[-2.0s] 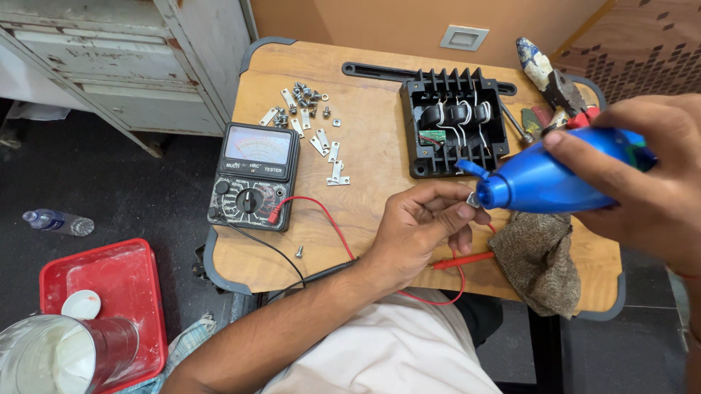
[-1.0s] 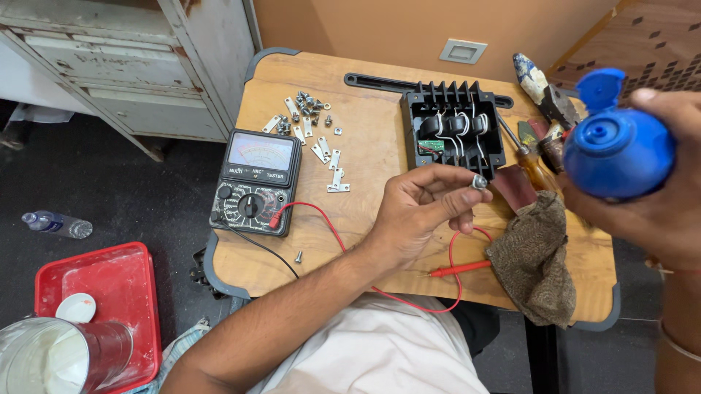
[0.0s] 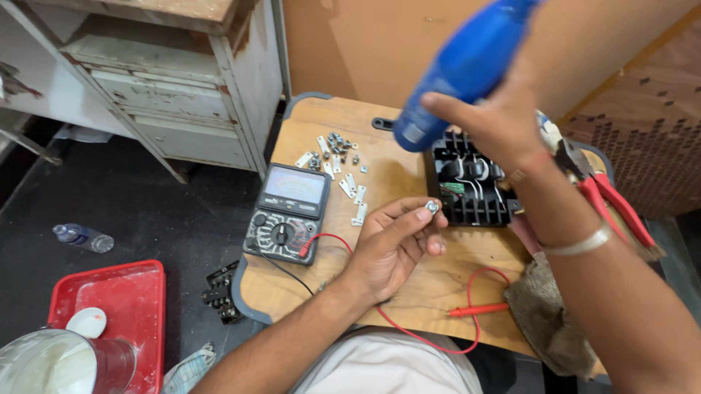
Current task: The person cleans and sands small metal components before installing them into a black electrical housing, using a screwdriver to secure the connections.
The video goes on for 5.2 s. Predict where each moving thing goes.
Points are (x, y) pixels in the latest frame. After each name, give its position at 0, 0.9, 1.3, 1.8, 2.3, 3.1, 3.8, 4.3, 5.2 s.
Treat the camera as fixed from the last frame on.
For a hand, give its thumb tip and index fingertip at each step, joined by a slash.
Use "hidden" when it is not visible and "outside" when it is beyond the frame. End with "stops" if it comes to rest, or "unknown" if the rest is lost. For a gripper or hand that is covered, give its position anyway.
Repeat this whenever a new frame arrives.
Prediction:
blue plastic oil bottle: (464, 68) (353, 73) stops
small metal screw with square washer: (432, 206) (422, 211) (446, 222) (471, 232) (476, 232) (475, 230) (479, 230) (483, 245) (612, 274)
grey-brown cleaning rag: (548, 317) (548, 317) (548, 317) (548, 317) (548, 317) (548, 317) (548, 317) (548, 317) (621, 295)
left hand: (420, 214)/(433, 208) (410, 210)/(428, 216) (432, 216)/(447, 232) (459, 231)/(466, 237) (466, 232)/(470, 232) (467, 234)/(474, 242) (470, 238)/(480, 230) (476, 231)/(482, 260) (553, 299)/(533, 272)
right hand: (432, 102)/(486, 32) (398, 122)/(417, 76) (453, 233)/(446, 211) (471, 241)/(480, 223) (481, 237)/(488, 228) (486, 238)/(483, 222) (486, 242)/(498, 227) (480, 257)/(498, 240) (612, 286)/(621, 270)

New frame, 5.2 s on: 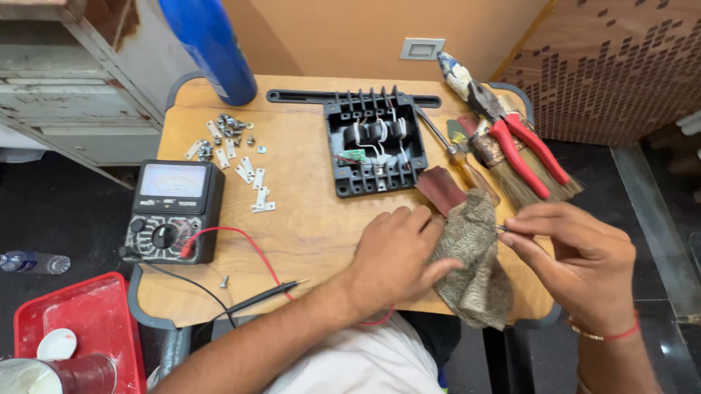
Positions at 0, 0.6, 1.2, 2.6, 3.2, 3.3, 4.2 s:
grey-brown cleaning rag: (473, 257) (480, 286) (474, 250) (485, 257) (482, 245) (482, 244) (493, 234)
left hand: (452, 261)/(434, 234) (494, 272)/(472, 261) (470, 236)/(472, 238) (477, 248)/(474, 249) (469, 235)/(475, 231) (466, 233)/(473, 230) (487, 249)/(479, 252)
right hand: (503, 241)/(509, 223) (493, 289)/(498, 277) (476, 260)/(509, 238) (506, 270)/(532, 257) (503, 245)/(512, 225) (505, 245)/(520, 228) (501, 257)/(512, 247)

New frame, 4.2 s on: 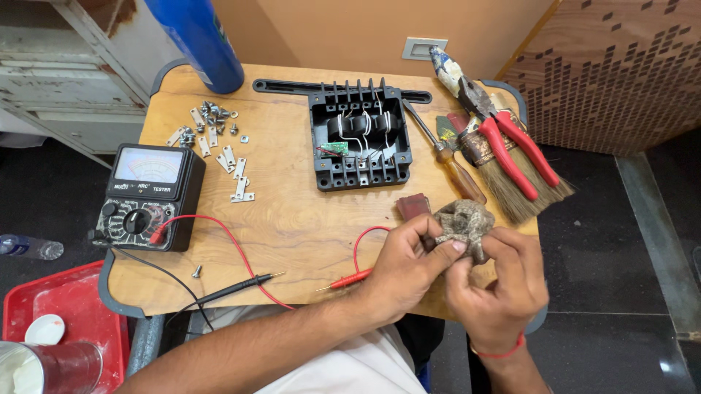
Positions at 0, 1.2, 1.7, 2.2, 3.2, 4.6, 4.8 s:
small metal screw with square washer: hidden (432, 251) (459, 254) (487, 256) (481, 236) (390, 241) (375, 239)
grey-brown cleaning rag: (463, 228) (444, 228) (456, 244) (454, 248) (462, 230) (445, 245) (445, 245)
left hand: (458, 243)/(451, 246) (437, 230)/(439, 209) (448, 244)/(461, 229) (448, 237)/(459, 227) (471, 256)/(467, 236) (386, 251)/(398, 244) (372, 246)/(381, 232)
right hand: (472, 251)/(482, 241) (438, 258)/(445, 242) (457, 263)/(472, 240) (484, 261)/(492, 248) (489, 244)/(476, 229) (403, 248)/(389, 236) (383, 245)/(377, 231)

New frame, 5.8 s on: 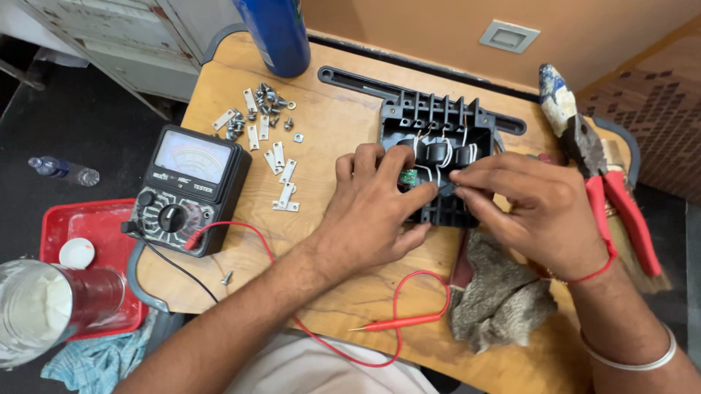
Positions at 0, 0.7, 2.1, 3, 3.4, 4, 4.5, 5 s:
small metal screw with square washer: (452, 184) (444, 185) (440, 190) (432, 193) (430, 191) (475, 173) (461, 191) (438, 191)
left hand: (423, 232)/(432, 193) (419, 233)/(431, 193) (416, 237)/(424, 192) (420, 192)/(435, 184) (417, 190)/(424, 184) (416, 196)/(431, 185) (422, 202)/(442, 175) (420, 199)/(422, 184)
right hand: (463, 194)/(459, 175) (456, 190)/(455, 178) (451, 194)/(450, 184) (442, 204)/(443, 192) (438, 204)/(438, 195) (477, 179)/(480, 171) (468, 194)/(470, 186) (452, 197)/(453, 187)

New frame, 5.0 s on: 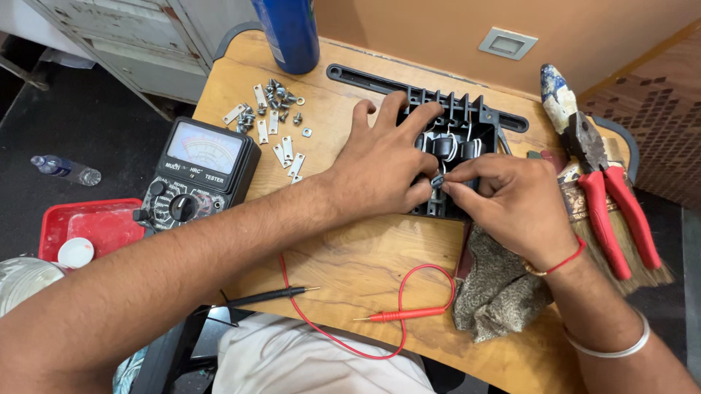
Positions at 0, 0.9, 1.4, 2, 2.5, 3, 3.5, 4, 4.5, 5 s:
small metal screw with square washer: (438, 181) (427, 178) (427, 179) (422, 183) (427, 183) (431, 182) hidden hidden hidden hidden
left hand: (421, 189)/(422, 175) (414, 217)/(418, 171) stops
right hand: (452, 186)/(452, 177) (437, 183)/(441, 176) (437, 184)/(442, 177) (434, 190)/(436, 179) (431, 190)/(440, 183) (439, 191)/(437, 182) (433, 193)/(438, 188) (432, 193)/(439, 186) (432, 193)/(435, 192) (431, 195)/(437, 187)

